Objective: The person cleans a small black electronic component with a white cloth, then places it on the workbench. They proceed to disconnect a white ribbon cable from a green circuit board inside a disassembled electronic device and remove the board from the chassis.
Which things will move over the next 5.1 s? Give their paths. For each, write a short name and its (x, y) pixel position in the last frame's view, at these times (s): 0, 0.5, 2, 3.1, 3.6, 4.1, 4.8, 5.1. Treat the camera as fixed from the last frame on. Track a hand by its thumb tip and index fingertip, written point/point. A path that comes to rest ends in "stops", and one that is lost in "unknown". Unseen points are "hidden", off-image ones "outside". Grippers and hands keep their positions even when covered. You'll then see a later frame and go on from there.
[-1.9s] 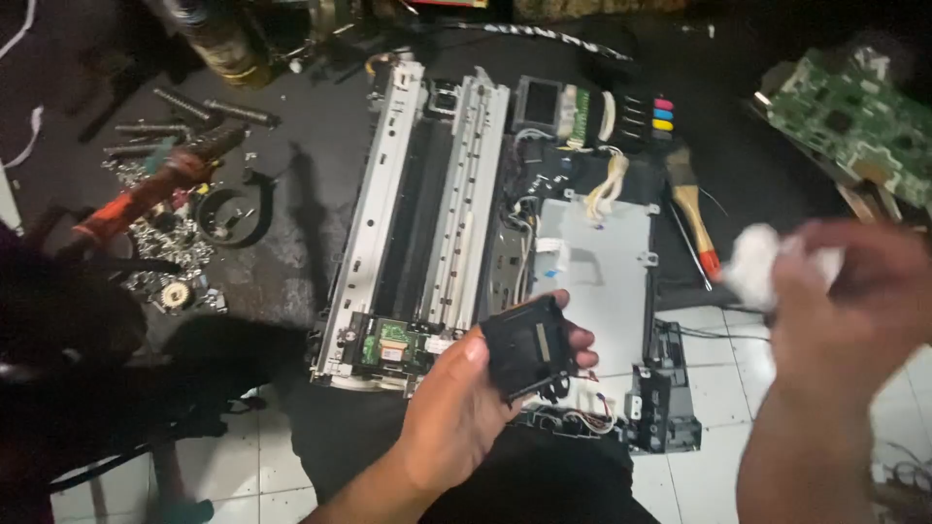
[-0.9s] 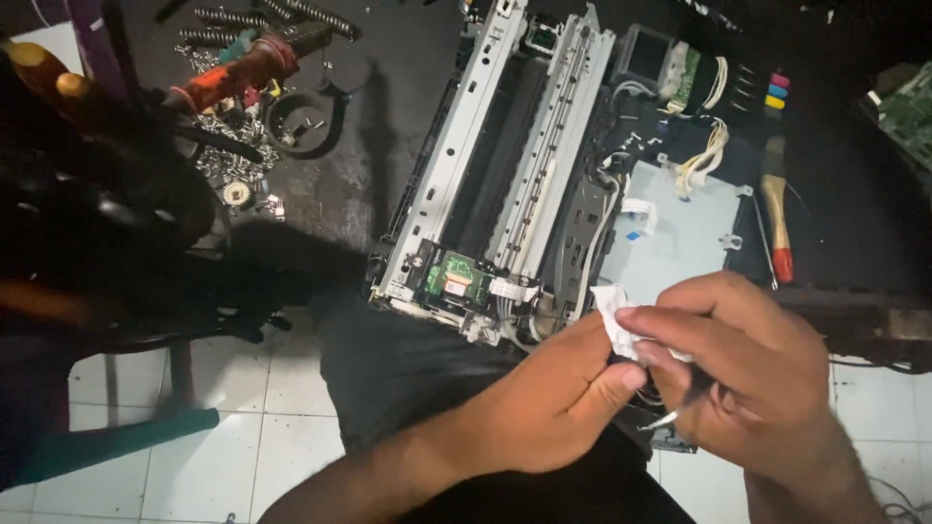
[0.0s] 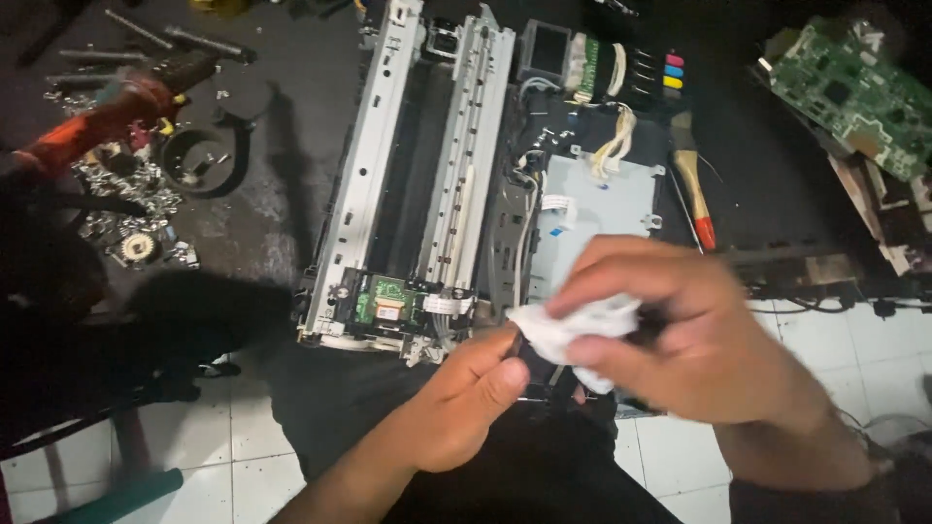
black plastic cover: (545, 371) (545, 342) (457, 482) hidden hidden (459, 351) (505, 363) (521, 353)
crumpled white cloth: (577, 329) (616, 282) (689, 222) (367, 236) (522, 264) (544, 371) (592, 393) (607, 386)
metal tweezers: (651, 316) (690, 264) hidden (399, 226) (466, 301) (565, 411) (615, 439) (630, 435)
left hand: (516, 366)/(564, 358) (523, 363)/(577, 289) (441, 518)/(535, 455) (285, 502)/(336, 449) (381, 391)/(305, 316) (422, 315)/(456, 310) (482, 304)/(565, 312) (484, 300)/(550, 340)
right hand: (563, 347)/(549, 319) (607, 259)/(590, 258) (695, 228)/(693, 214) (369, 234)/(358, 242) (510, 278)/(522, 263) (491, 379)/(476, 381) (534, 400)/(504, 368) (553, 389)/(521, 354)

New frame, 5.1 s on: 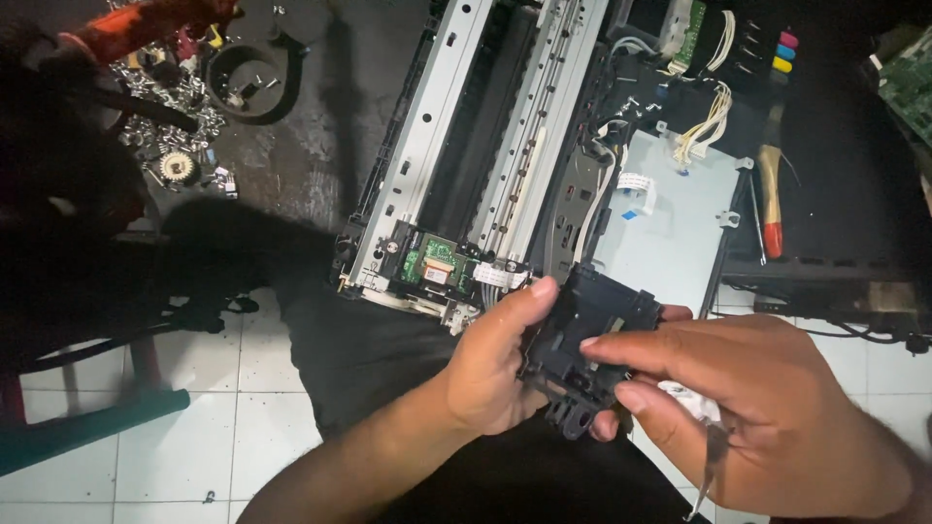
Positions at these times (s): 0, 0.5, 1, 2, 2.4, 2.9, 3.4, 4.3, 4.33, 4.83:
black plastic cover: (588, 346) (587, 334) (584, 326) (574, 284) (446, 488) (493, 432) (498, 397) (494, 389) stops
crumpled white cloth: (690, 400) (703, 373) (697, 363) (670, 274) (685, 231) (420, 246) (404, 218) (388, 208) (385, 226) (391, 242)
metal tweezers: (712, 458) (737, 438) (727, 425) hidden hidden (451, 258) (445, 233) (427, 220) (422, 240) (421, 262)
left hand: (554, 283)/(623, 337) (553, 269)/(630, 302) (548, 263)/(637, 298) (562, 284)/(628, 259) (428, 518)/(503, 503) (498, 453)/(454, 306) (506, 417)/(444, 295) (498, 413)/(442, 294) stops
right hand: (623, 392)/(591, 349) (630, 366)/(607, 340) (625, 354)/(607, 332) (672, 279)/(668, 241) (682, 251)/(677, 216) (431, 263)/(411, 254) (410, 241)/(395, 233) (397, 223)/(379, 213) (405, 231)/(379, 224) (416, 250)/(396, 253)

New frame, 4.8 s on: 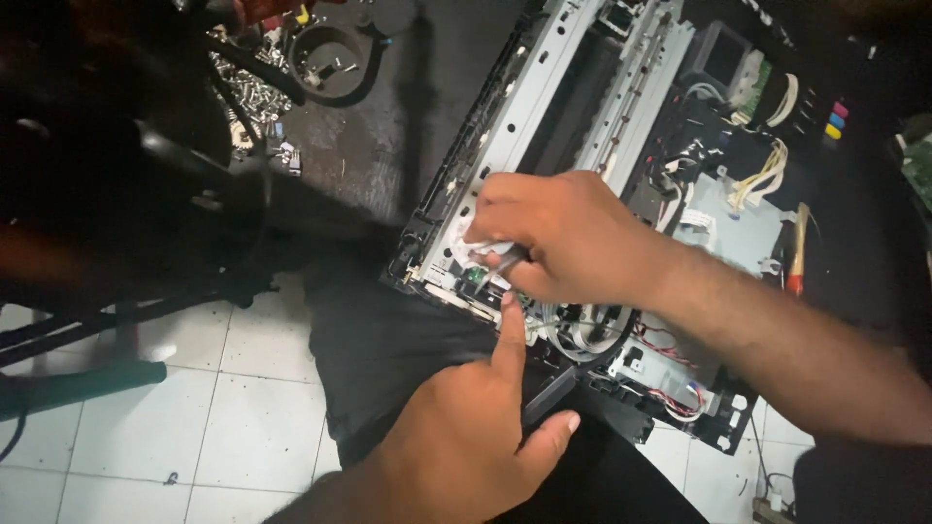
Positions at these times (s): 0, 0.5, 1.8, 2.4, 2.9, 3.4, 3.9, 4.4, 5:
black plastic cover: (549, 396) (549, 391) (751, 296) (719, 269) stops
crumpled white cloth: (478, 240) (466, 242) (799, 345) (896, 411) hidden hidden hidden (844, 337) (763, 217)
metal tweezers: (504, 263) (492, 265) hidden hidden outside hidden hidden hidden (793, 213)
disassembled printer chassis: (623, 207) (623, 207) (623, 207) (623, 207) (645, 206) (623, 211) (624, 212) (613, 212) (633, 212)
left hand: (567, 419)/(509, 303) (571, 417)/(513, 305) (666, 367)/(623, 260) unknown
right hand: (499, 251)/(482, 251) (487, 260)/(471, 254) (772, 339)/(755, 332) (888, 395)/(853, 409) (633, 428)/(670, 374) (624, 416)/(654, 402) (633, 428)/(659, 393) (810, 347)/(837, 336) (810, 234)/(822, 208)

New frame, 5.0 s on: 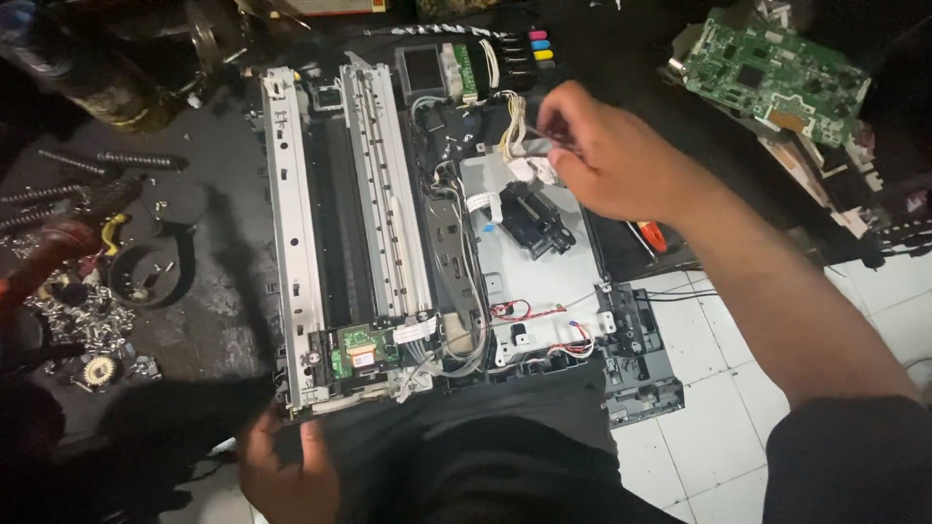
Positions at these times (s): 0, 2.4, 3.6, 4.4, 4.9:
metal tweezers: (550, 141) (552, 174) (559, 171) (625, 229) (586, 342)
thin translucent ribbon strip: (543, 315) (543, 315) (543, 315) (543, 315) (515, 313)
right hand: (552, 159)/(547, 134) (626, 213)/(622, 199) (560, 181)/(554, 156) (623, 231)/(625, 225) (536, 343)/(531, 313)

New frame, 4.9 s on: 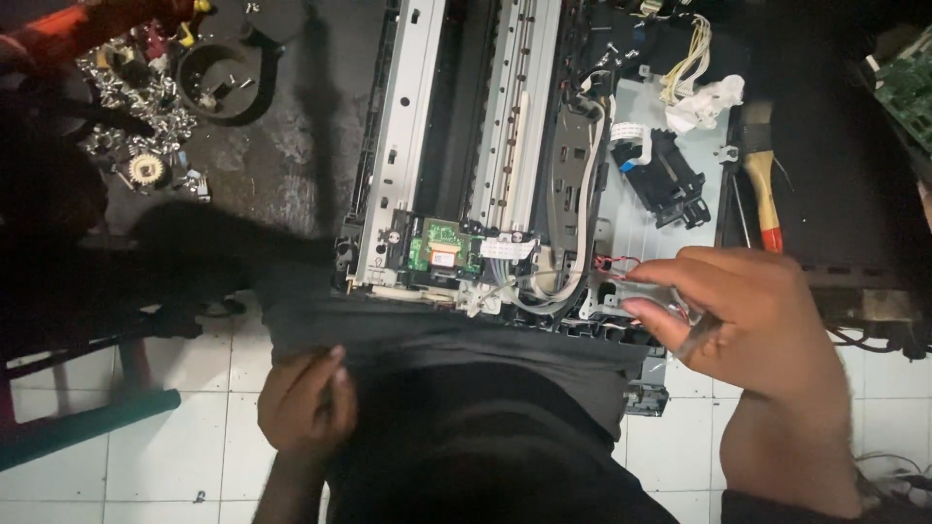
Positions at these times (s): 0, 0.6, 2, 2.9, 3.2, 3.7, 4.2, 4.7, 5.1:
metal tweezers: (696, 332) (665, 342) (710, 401) (740, 382) (772, 385) (745, 468) (785, 393) (830, 403) (771, 350)
thin translucent ribbon strip: (582, 274) (590, 271) (662, 313) (678, 299) (675, 305) (660, 436) (671, 333) (649, 307) (650, 325)
left hand: (341, 366)/(342, 352) (489, 315)/(484, 282) (570, 313)/(582, 325) (603, 332)/(611, 329) (671, 335)/(660, 326) (638, 443)/(628, 455) (637, 375)/(644, 381) (390, 375)/(410, 380) (451, 341)/(446, 310)
right hand: (628, 313)/(637, 279) (639, 294)/(633, 286) (680, 352)/(673, 326) (710, 337)/(673, 315) (712, 336)/(716, 310) (677, 421)/(671, 413) (756, 352)/(748, 345) (750, 372)/(772, 335) (733, 313)/(724, 289)

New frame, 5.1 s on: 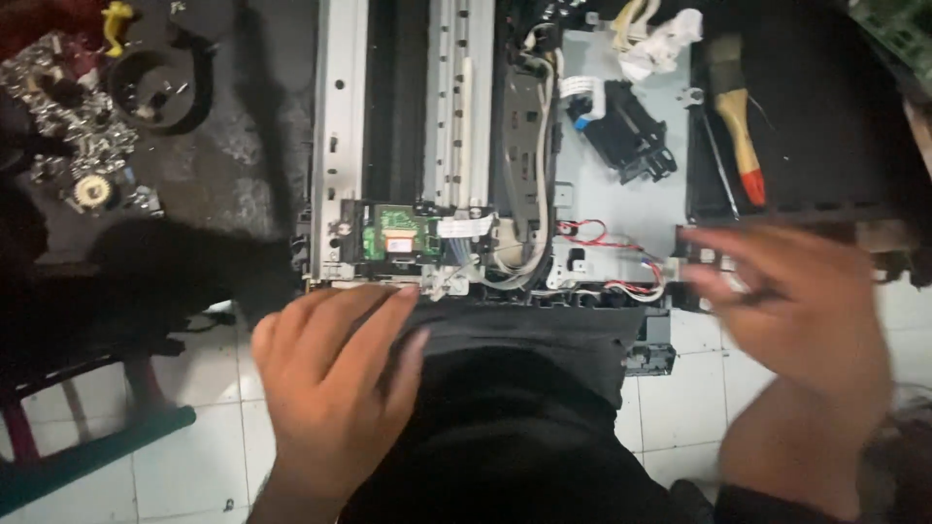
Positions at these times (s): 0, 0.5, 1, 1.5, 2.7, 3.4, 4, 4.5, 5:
metal tweezers: (750, 295) (776, 372) (835, 377) (824, 383) (843, 366) (823, 331) (826, 324) (828, 339) (775, 321)
thin translucent ribbon strip: (631, 285) (635, 310) (660, 309) (698, 374) (656, 335) (652, 317) (659, 294) (655, 302) (652, 282)
left hand: (417, 328)/(405, 296) (451, 295)/(456, 276) (462, 298)/(467, 287) (473, 330)/(473, 275) (470, 339)/(472, 280) stops
right hand: (711, 262)/(698, 238) (710, 333)/(712, 326) (754, 325)/(766, 320) (748, 318)/(762, 311) (756, 315)/(763, 311) (750, 291)/(751, 290) (749, 287)/(751, 291) (747, 300)/(746, 314) (717, 279)/(729, 279)

